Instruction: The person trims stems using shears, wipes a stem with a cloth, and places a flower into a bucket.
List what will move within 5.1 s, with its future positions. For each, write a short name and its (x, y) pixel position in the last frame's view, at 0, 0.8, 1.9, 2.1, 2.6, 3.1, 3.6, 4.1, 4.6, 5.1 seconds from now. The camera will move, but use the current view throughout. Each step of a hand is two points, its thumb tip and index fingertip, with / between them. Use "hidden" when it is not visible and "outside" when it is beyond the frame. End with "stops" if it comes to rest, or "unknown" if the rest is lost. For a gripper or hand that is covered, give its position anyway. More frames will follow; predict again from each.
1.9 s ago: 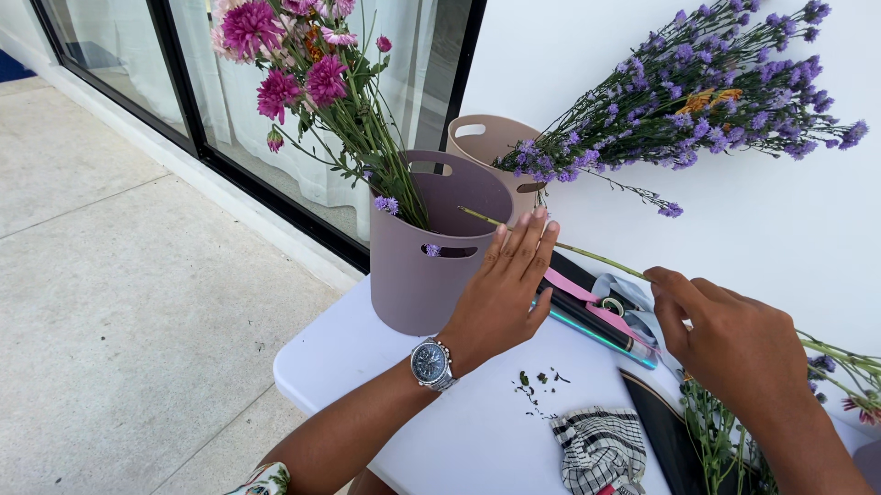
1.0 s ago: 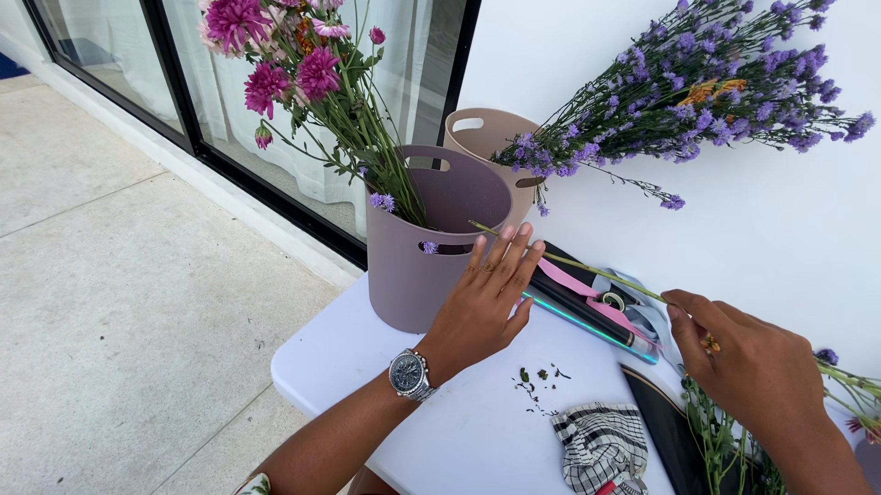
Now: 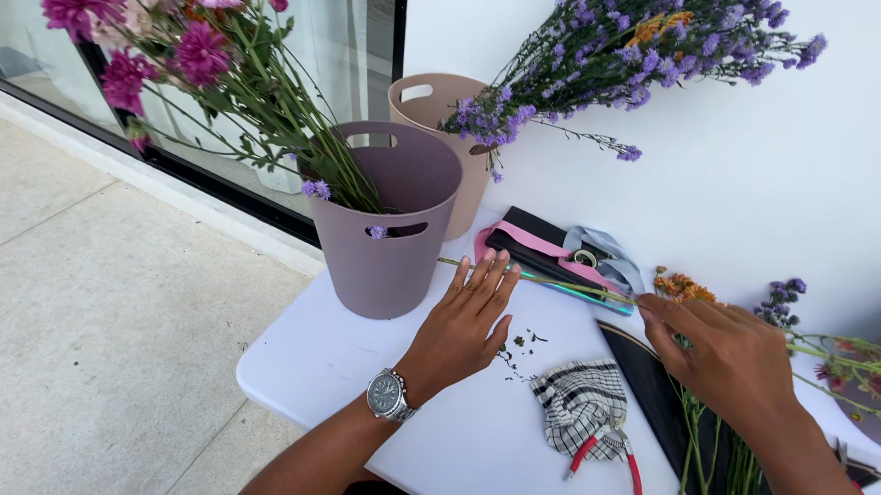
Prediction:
red chrysanthemum stem: (647, 304) (773, 475) outside outside outside outside outside outside outside outside
black and white checkered cloth: (581, 406) (596, 402) (498, 402) (494, 416) (486, 434) (477, 453) (527, 442) (531, 459) (452, 415) (452, 416)
left hand: (510, 311)/(517, 268) (591, 393)/(602, 387) (483, 424)/(508, 421) (483, 483)/(509, 442) (462, 454)/(505, 425) (489, 473)/(471, 444) outside/(531, 422) (527, 471)/(529, 432) (461, 422)/(468, 434) (464, 470)/(467, 411)
right hand: (651, 312)/(642, 303) (741, 463)/(749, 466) (608, 489)/outside outside (597, 490)/outside (603, 494)/(612, 493) (591, 491)/(595, 486) (586, 488)/(592, 487) (588, 490)/(597, 490) outside

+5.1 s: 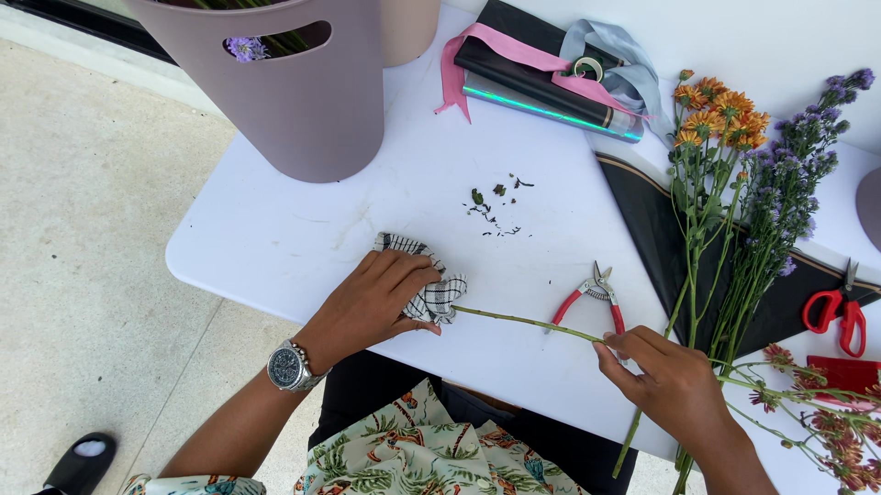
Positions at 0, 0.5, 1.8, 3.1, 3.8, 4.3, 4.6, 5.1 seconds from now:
red chrysanthemum stem: (647, 355) (660, 356) (643, 361) (760, 357) (783, 392) (748, 367) (705, 340) (660, 326)
black and white checkered cloth: (424, 279) (407, 275) (433, 302) (525, 67) stops
red-handled pruning shears: (592, 294) (592, 294) (592, 294) (592, 294) (582, 293) (537, 296) (457, 295) (439, 296)
left hand: (439, 332)/(437, 275) (417, 317)/(407, 256) (404, 291)/(440, 291) (625, 345)/(567, 302) (587, 314)/(556, 294) (541, 316)/(525, 317) (476, 311)/(460, 319) (465, 310)/(450, 317)
right hand: (598, 352)/(608, 351) (611, 352)/(619, 352) (583, 349)/(590, 350) (718, 343)/(731, 348) (738, 368)/(750, 367) (710, 358)/(724, 356) (672, 341)/(686, 340) (630, 327)/(645, 329)

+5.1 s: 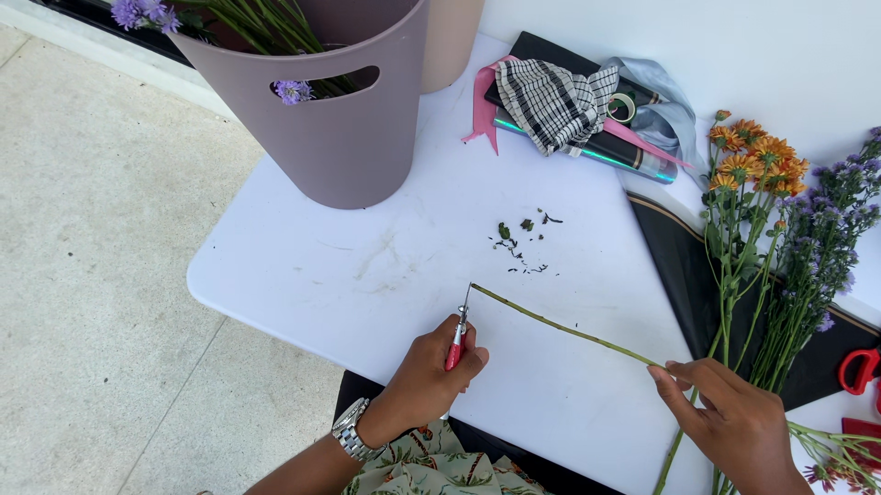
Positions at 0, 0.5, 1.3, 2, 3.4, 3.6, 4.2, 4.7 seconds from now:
red chrysanthemum stem: (688, 381) (685, 384) (675, 391) (668, 395) (703, 382) (709, 394) (783, 419) (808, 448)
black and white checkered cloth: (555, 103) (555, 103) (555, 103) (555, 103) (555, 103) (555, 103) (563, 91) (581, 81)
red-handled pruning shears: (458, 334) (459, 336) (471, 334) (483, 323) (454, 276) stops
left hand: (484, 351)/(468, 356) (483, 348)/(465, 358) (499, 334)/(484, 353) (511, 320)/(500, 344) (467, 287)/(438, 248) (470, 284)/(446, 242) (570, 139)/(574, 104) (558, 70)/(563, 56)
right hand: (655, 379)/(671, 382) (653, 386)/(665, 383) (646, 388)/(658, 390) (638, 389)/(649, 391) (671, 381)/(676, 374) (673, 394)/(666, 380) (725, 396)/(726, 393) (767, 432)/(774, 424)

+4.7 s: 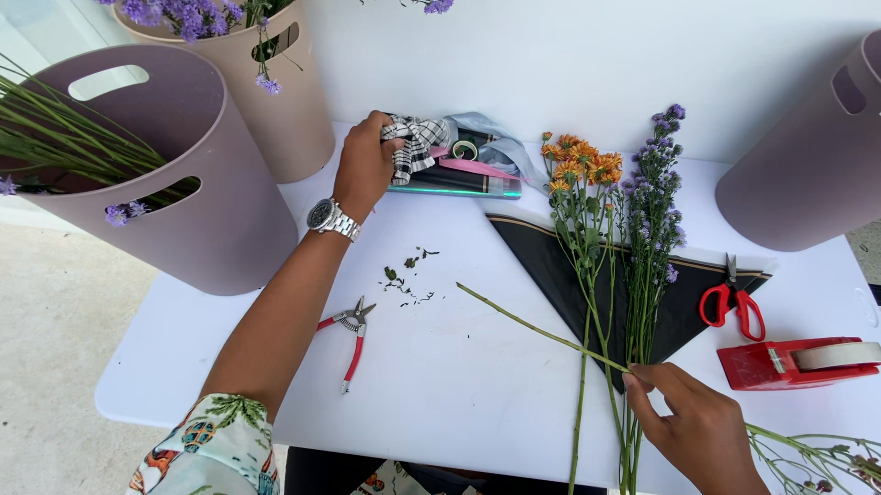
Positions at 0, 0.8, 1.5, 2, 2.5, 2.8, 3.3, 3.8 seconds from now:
red chrysanthemum stem: (661, 386) (580, 422) (598, 422) (614, 414) (640, 364) (633, 347) (626, 284) (633, 267)
black and white checkered cloth: (413, 143) (424, 371) (387, 363) (354, 231) (347, 269) stops
left hand: (391, 140)/(391, 129) (391, 344)/(406, 341) (400, 358)/(388, 346) (365, 241)/(353, 218) (526, 403)/(538, 386) (539, 403)/(555, 400) (599, 359)/(605, 338) (616, 346)/(618, 336)
right hand: (629, 383)/(634, 376) (537, 425)/(537, 420) (561, 430)/(561, 420) (581, 424)/(570, 414) (566, 393)/(559, 397) (579, 395)/(564, 394) (642, 291)/(621, 296) (630, 262)/(621, 273)

